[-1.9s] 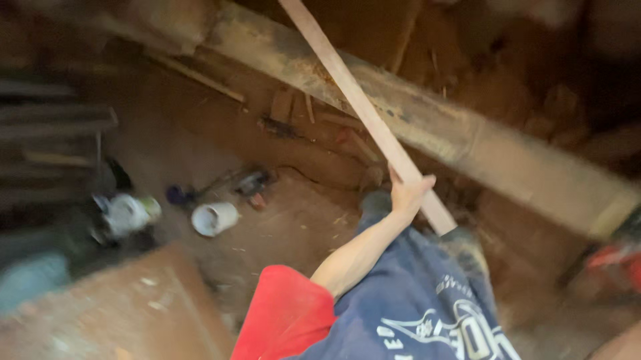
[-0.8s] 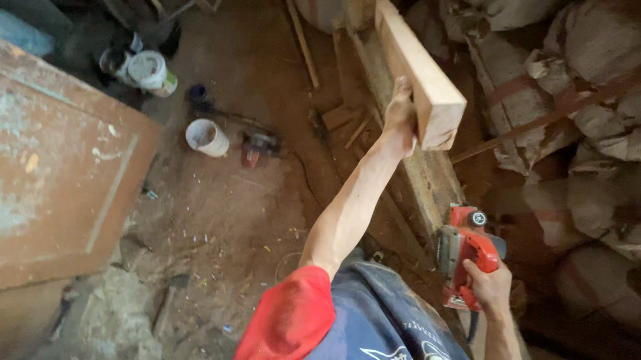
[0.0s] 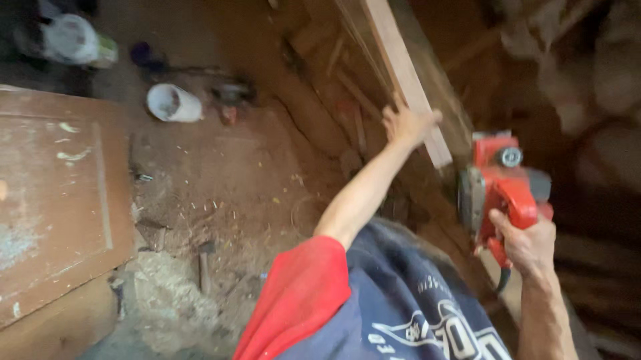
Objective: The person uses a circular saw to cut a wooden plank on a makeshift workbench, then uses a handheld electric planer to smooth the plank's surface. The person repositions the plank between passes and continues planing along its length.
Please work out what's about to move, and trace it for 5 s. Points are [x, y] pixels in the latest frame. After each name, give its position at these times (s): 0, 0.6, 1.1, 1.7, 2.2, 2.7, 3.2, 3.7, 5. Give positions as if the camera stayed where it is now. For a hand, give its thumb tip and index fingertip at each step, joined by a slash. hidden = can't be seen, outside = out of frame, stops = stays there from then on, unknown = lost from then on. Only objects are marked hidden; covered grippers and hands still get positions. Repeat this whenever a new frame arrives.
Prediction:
pale wooden plank: [398, 62] [401, 59] [390, 52] [415, 116] [396, 98] [401, 121] [375, 133] [375, 129] [347, 152]
red electric hand planer: [503, 195] [452, 173] [430, 146] [418, 106] [417, 102] [414, 87] [390, 67] [382, 54] [480, 257]
left hand: [437, 117]/[388, 89] [398, 103]/[390, 81] [398, 129]/[396, 101] [402, 175]/[402, 135] [448, 224]/[427, 189] [453, 213]/[410, 172] [433, 179]/[392, 149] [440, 197]/[398, 163] [414, 221]/[375, 190]
right hand: [491, 213]/[498, 213] [448, 202]/[454, 197] [432, 162]/[437, 160] [415, 92]/[420, 94] [415, 114]/[420, 113] [411, 92]/[412, 87] [383, 55]/[385, 50] [379, 55]/[379, 43] [471, 265]/[480, 255]

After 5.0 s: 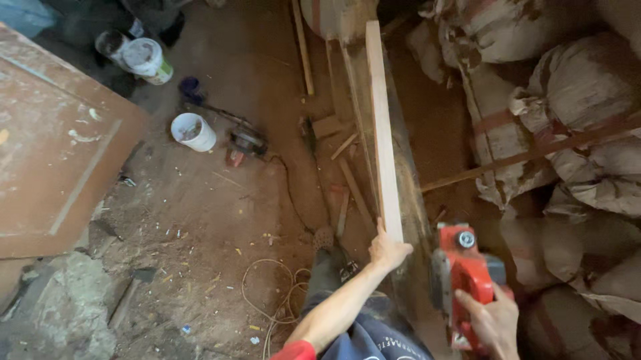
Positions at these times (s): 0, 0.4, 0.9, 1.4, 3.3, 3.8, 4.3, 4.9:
pale wooden plank: [384, 130] [380, 159] [388, 143] [397, 163] [410, 177] [410, 177] [387, 134] [383, 139]
red electric hand planer: [466, 285] [443, 296] [443, 299] [476, 261] [418, 152] [430, 243] [397, 135] [370, 64]
left hand: [408, 247]/[375, 215] [375, 155]/[422, 169] [403, 125]/[441, 134] [397, 196]/[389, 190] [382, 204]/[395, 208] [416, 320]/[413, 308] [426, 264]/[405, 240] [420, 202]/[379, 188]
right hand: [457, 291]/[466, 284] [440, 302]/[445, 291] [441, 305]/[444, 294] [472, 284]/[478, 275] [420, 116]/[402, 122] [431, 250]/[433, 254] [390, 128]/[392, 131] [378, 30]/[370, 48]

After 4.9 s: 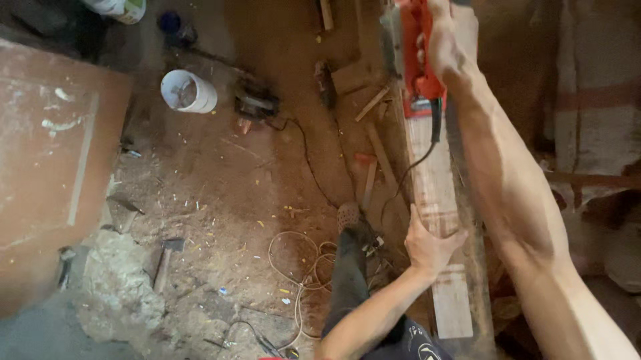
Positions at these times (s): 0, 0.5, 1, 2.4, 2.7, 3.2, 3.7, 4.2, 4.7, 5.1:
pale wooden plank: [431, 165] [423, 157] [417, 92] [400, 112] [405, 117] [443, 20] [454, 22] [414, 116] [427, 124] [427, 124]
red electric hand planer: [421, 45] [408, 25] [456, 183] [502, 315] [497, 305] [485, 294] [485, 294] [492, 273] [456, 256] [454, 236]
left hand: [465, 233]/[411, 204] [456, 227]/[405, 202] [372, 134]/[375, 135] [423, 141]/[374, 103] [426, 233]/[412, 224] [388, 105]/[435, 90] [409, 113]/[447, 116] [403, 175]/[406, 170] [377, 180]/[414, 190] [383, 186]/[415, 201]
right hand: outside/[422, 19] outside [477, 170]/[452, 171] [512, 320]/[501, 317] [506, 301]/[495, 311] [496, 283]/[480, 287] [494, 292]/[487, 300] [485, 314]/[492, 304] [451, 290]/[455, 279] [451, 261]/[456, 252]

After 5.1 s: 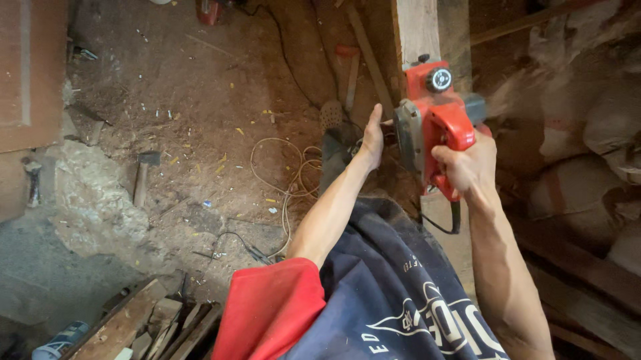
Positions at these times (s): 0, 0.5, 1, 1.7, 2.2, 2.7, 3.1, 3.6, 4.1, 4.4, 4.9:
pale wooden plank: [418, 30] [422, 64] [418, 61] [408, 25] [407, 70] [409, 99] [409, 107] [398, 85] [398, 92] [392, 44] outside
red electric hand planer: [439, 128] [432, 64] [421, 31] [413, 34] [408, 30] [407, 11] outside outside outside [464, 136] [455, 216]
left hand: [375, 105]/[407, 120] [393, 122]/[406, 113] [405, 176]/[403, 160] [431, 143]/[419, 137] [430, 130]/[404, 119] [428, 116]/[404, 102] [432, 147]/[400, 140] [427, 144]/[393, 134] [425, 134]/[386, 127] [380, 178]/[370, 169] [408, 102]/[383, 91]
right hand: [436, 151]/[441, 144] [428, 66]/[430, 57] [417, 19]/[426, 20] [408, 37]/[414, 39] [404, 32]/[407, 29] [398, 12]/[403, 7] outside outside outside [460, 158]/[465, 146] [434, 213]/[442, 200]

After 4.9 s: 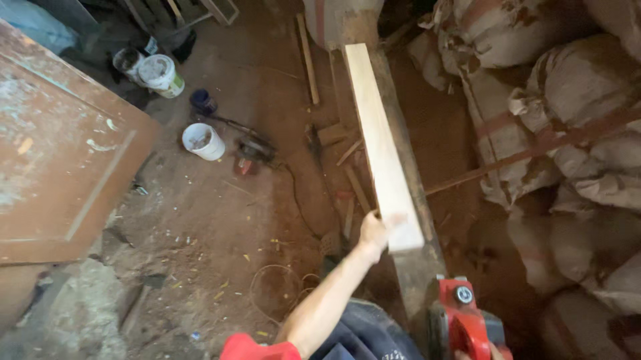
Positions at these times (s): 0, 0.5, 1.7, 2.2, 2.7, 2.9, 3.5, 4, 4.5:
pale wooden plank: [381, 140] [345, 105] [357, 158] [373, 179] [385, 191] [384, 189] [386, 200] [350, 165] [350, 165]
red electric hand planer: [466, 325] [447, 319] [447, 333] [430, 303] [418, 296] [414, 285] [401, 195] [392, 148] [381, 148]
left hand: [407, 217]/[389, 208] [334, 135]/[356, 134] [386, 235]/[361, 206] [385, 196]/[369, 184] [391, 226]/[387, 208] [393, 232]/[390, 213] [399, 267]/[397, 236] [402, 290]/[397, 275] [390, 282]/[373, 266]
right hand: [445, 321]/[452, 307] [440, 337]/[451, 321] [440, 351]/[445, 349] [429, 339]/[437, 338] [416, 324]/[422, 315] [413, 314]/[421, 299] [401, 195]/[402, 197] [388, 146]/[388, 141] [377, 144]/[377, 135]

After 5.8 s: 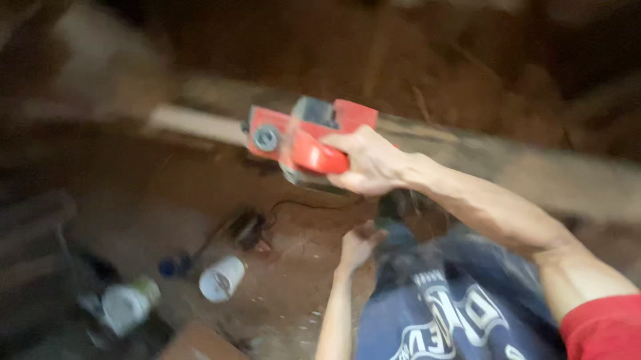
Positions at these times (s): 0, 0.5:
red electric hand planer: [309, 142] [627, 230]
left hand: [385, 232]/[374, 224] [462, 238]/[450, 223]
right hand: [336, 174]/[321, 159] [616, 268]/[623, 239]

